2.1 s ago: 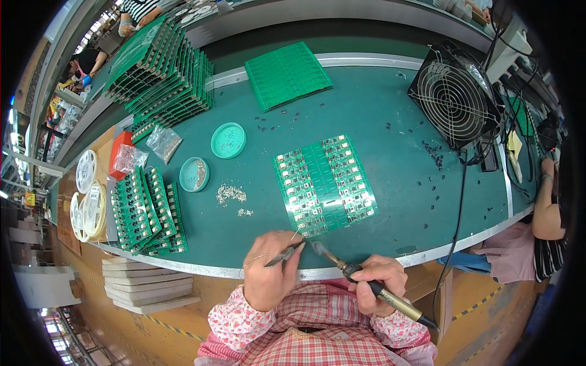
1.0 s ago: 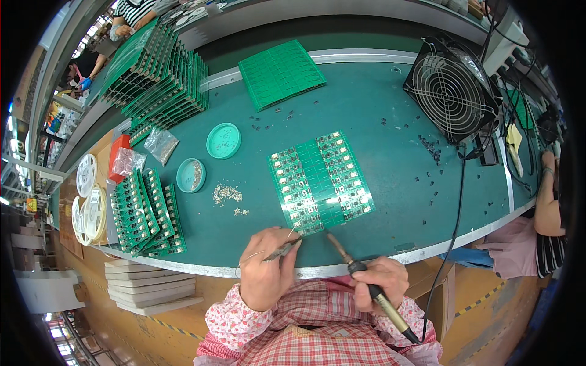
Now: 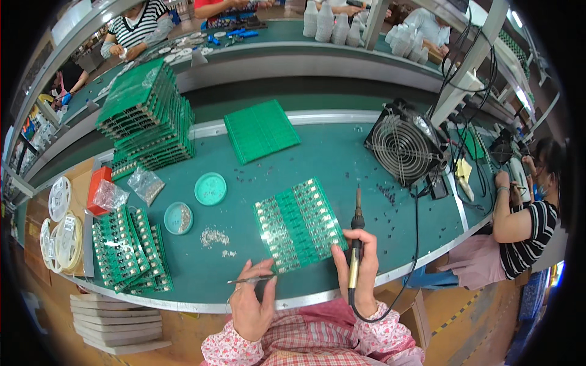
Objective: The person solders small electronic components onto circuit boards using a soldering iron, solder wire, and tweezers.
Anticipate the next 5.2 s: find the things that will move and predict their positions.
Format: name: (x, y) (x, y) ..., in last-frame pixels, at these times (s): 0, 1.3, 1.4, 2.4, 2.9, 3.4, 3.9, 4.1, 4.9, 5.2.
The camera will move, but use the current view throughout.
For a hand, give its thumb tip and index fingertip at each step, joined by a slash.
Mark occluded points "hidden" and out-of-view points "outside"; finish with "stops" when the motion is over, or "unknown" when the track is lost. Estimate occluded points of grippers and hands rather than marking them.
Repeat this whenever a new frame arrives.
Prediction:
soldering iron: (355, 245) (322, 169) (322, 164) (299, 133) (367, 117) (301, 295) (324, 291) (345, 266) (336, 255) (337, 254)
metal tweezers: (252, 279) (78, 267) (80, 263) (150, 335) (255, 293) (229, 308) (283, 327) (240, 295) (218, 270) (219, 268)
solder wire: (236, 290) hidden hidden hidden (234, 295) (209, 305) (238, 317) (210, 298) (203, 278) (203, 276)
green circuit board panel: (299, 224) (101, 235) (105, 233) (118, 239) stops
green circuit board panel: (262, 131) (262, 131) (262, 131) (257, 133) (290, 136) (319, 268) (310, 271) (308, 272) (302, 266) (302, 266)
left hand: (272, 280)/(268, 272) (95, 264)/(97, 256) (93, 260)/(97, 252) (167, 313)/(152, 306) (266, 288)/(262, 278) (245, 296)/(239, 287) (269, 318)/(279, 307) (245, 295)/(246, 286) (229, 266)/(227, 260) (230, 265)/(227, 259)
right hand: (333, 250)/(348, 234) (305, 169)/(305, 167) (308, 160)/(308, 158) (276, 144)/(293, 123) (341, 134)/(344, 108) (296, 309)/(289, 297) (309, 308)/(309, 294) (318, 287)/(326, 261) (315, 283)/(321, 247) (315, 283)/(322, 247)

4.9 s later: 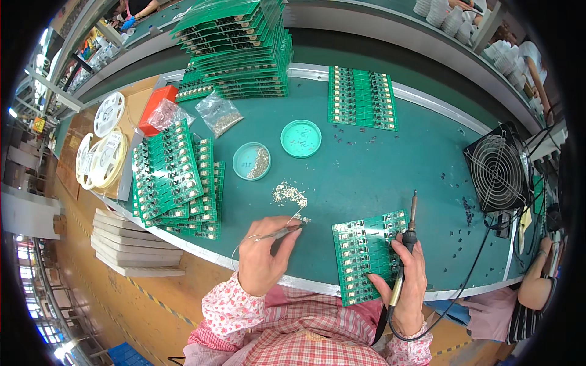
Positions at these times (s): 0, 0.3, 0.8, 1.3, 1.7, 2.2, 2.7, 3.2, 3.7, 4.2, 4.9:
soldering iron: (405, 256) (406, 255) (405, 254) (404, 254) (403, 254) (400, 257) (400, 258) (415, 266) (417, 281) (409, 271) (403, 270)
metal tweezers: (279, 232) (281, 230) (280, 231) (280, 230) (276, 227) (314, 232) (321, 237) stops
solder wire: (258, 236) (259, 235) (259, 236) (259, 235) (258, 229) (295, 231) (296, 237) stops
left hand: (293, 231)/(293, 224) (294, 230)/(294, 223) (294, 233)/(294, 222) (294, 233)/(295, 223) (292, 231)/(294, 225) (326, 235)/(328, 231) (330, 238)/(333, 230) stops

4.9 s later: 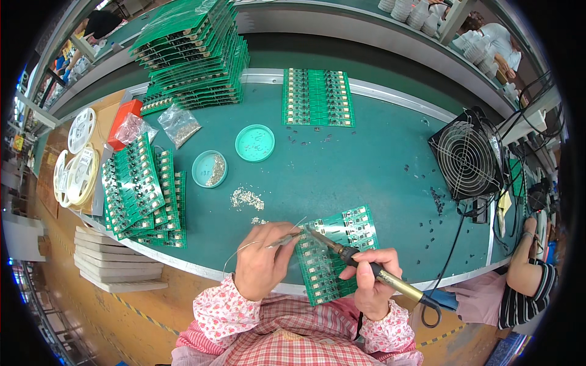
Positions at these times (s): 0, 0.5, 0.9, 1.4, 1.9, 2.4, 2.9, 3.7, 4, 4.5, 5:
soldering iron: (369, 266) (361, 268) (360, 274) (353, 276) (366, 274) (361, 265) (365, 256) stops
metal tweezers: (284, 240) (283, 240) (285, 241) (283, 240) (283, 240) (257, 247) (236, 228) (246, 227) stops
solder wire: (259, 242) (259, 242) (260, 242) (258, 243) (258, 242) (240, 249) (221, 236) (227, 232) stops
left hand: (291, 239)/(293, 230) (292, 242)/(293, 231) (293, 241)/(295, 230) (291, 239)/(293, 230) (291, 241)/(294, 230) (272, 245)/(272, 237) (252, 232)/(249, 226) (259, 231)/(258, 222) stops
right hand: (355, 264)/(359, 256) (340, 261)/(346, 254) (338, 265)/(343, 261) (329, 267)/(336, 261) (347, 266)/(352, 261) (335, 278)/(345, 254) (335, 270)/(354, 241) (339, 269)/(356, 243) unknown

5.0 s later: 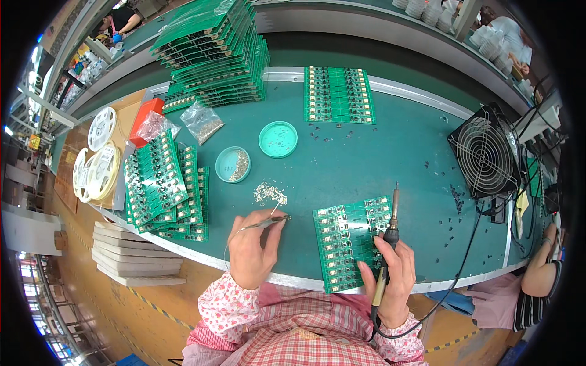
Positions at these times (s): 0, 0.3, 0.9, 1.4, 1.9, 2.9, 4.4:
soldering iron: (387, 253) (388, 254) (391, 256) (392, 259) (392, 262) (380, 261) (374, 247)
metal tweezers: (266, 222) (266, 222) (303, 228) (304, 231) (306, 233) (305, 237) (303, 238)
solder wire: (248, 227) (248, 226) (283, 231) (282, 234) (284, 233) (283, 236) (272, 237)
left hand: (278, 225)/(280, 218) (277, 223)/(279, 220) (313, 231)/(315, 224) (312, 234)/(317, 224) (314, 234)/(319, 224) (313, 235)/(318, 225) (309, 237)/(312, 225)
right hand: (361, 264)/(377, 240) (362, 263)/(378, 241) (368, 263)/(382, 243) (368, 265)/(382, 245) (379, 262)/(379, 253) (365, 255)/(365, 251) (356, 250)/(358, 240)

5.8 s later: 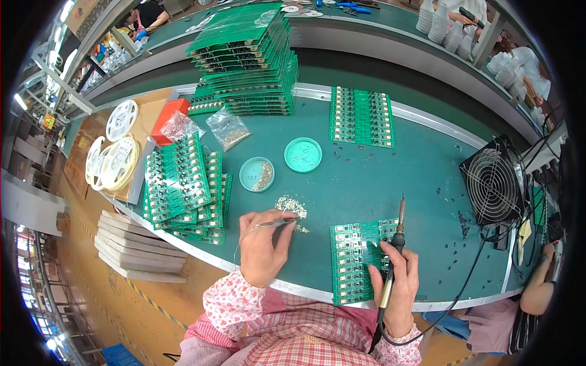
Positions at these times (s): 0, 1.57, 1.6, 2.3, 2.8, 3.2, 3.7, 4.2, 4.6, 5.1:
soldering iron: (394, 258) (405, 267) (405, 267) (406, 267) (406, 268) (406, 270) (404, 273) (401, 274) (401, 286) (395, 291)
metal tweezers: (277, 222) (268, 220) (268, 221) (273, 224) (273, 224) (278, 229) (315, 253) (317, 255) stops
solder wire: (256, 225) (248, 226) (248, 226) (254, 228) (253, 228) (258, 230) (292, 253) stops
left hand: (289, 225)/(288, 224) (285, 227)/(286, 220) (285, 228)/(285, 221) (288, 229)/(288, 222) (286, 230)/(287, 224) (289, 231)/(291, 225) (325, 254)/(328, 249) stops
right hand: (370, 271)/(384, 247) (383, 274)/(396, 257) (384, 275)/(396, 259) (386, 276)/(397, 258) (386, 275)/(398, 259) (386, 275)/(398, 259) (385, 275)/(396, 261) (382, 276)/(393, 262) (383, 286)/(391, 277) (382, 294)/(386, 280)

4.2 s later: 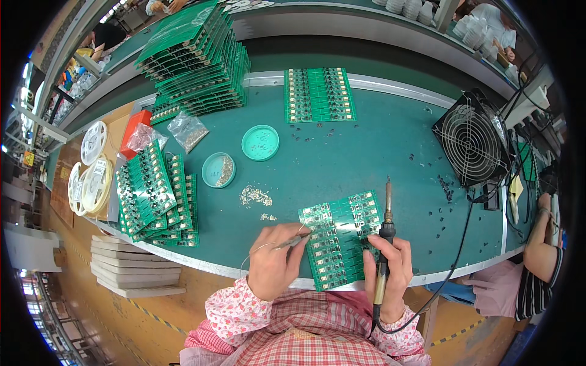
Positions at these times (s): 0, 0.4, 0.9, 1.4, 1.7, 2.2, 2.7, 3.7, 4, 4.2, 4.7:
soldering iron: (385, 250) (385, 263) (378, 269) (381, 269) (374, 264) (361, 274) (383, 272) (371, 239) (372, 239) (372, 240) hidden
metal tweezers: (292, 242) (293, 241) (295, 240) (294, 242) (295, 242) (297, 243) (298, 242) (253, 228) (254, 228) (254, 228) hidden
solder wire: (267, 244) (269, 244) (270, 245) (270, 245) (269, 245) (270, 245) (271, 244) (234, 233) (235, 233) (235, 234) hidden
left hand: (302, 239)/(304, 231) (302, 240)/(306, 231) (302, 242)/(305, 231) (302, 243)/(306, 230) (302, 243)/(306, 230) (304, 241)/(308, 232) (304, 240)/(308, 232) (264, 229)/(264, 225) stops
right hand: (365, 254)/(373, 238) (366, 265)/(372, 254) (363, 274)/(366, 259) (368, 271)/(370, 260) (360, 260)/(362, 255) (342, 269)/(348, 262) (361, 266)/(369, 257) (346, 257)/(360, 222) stops

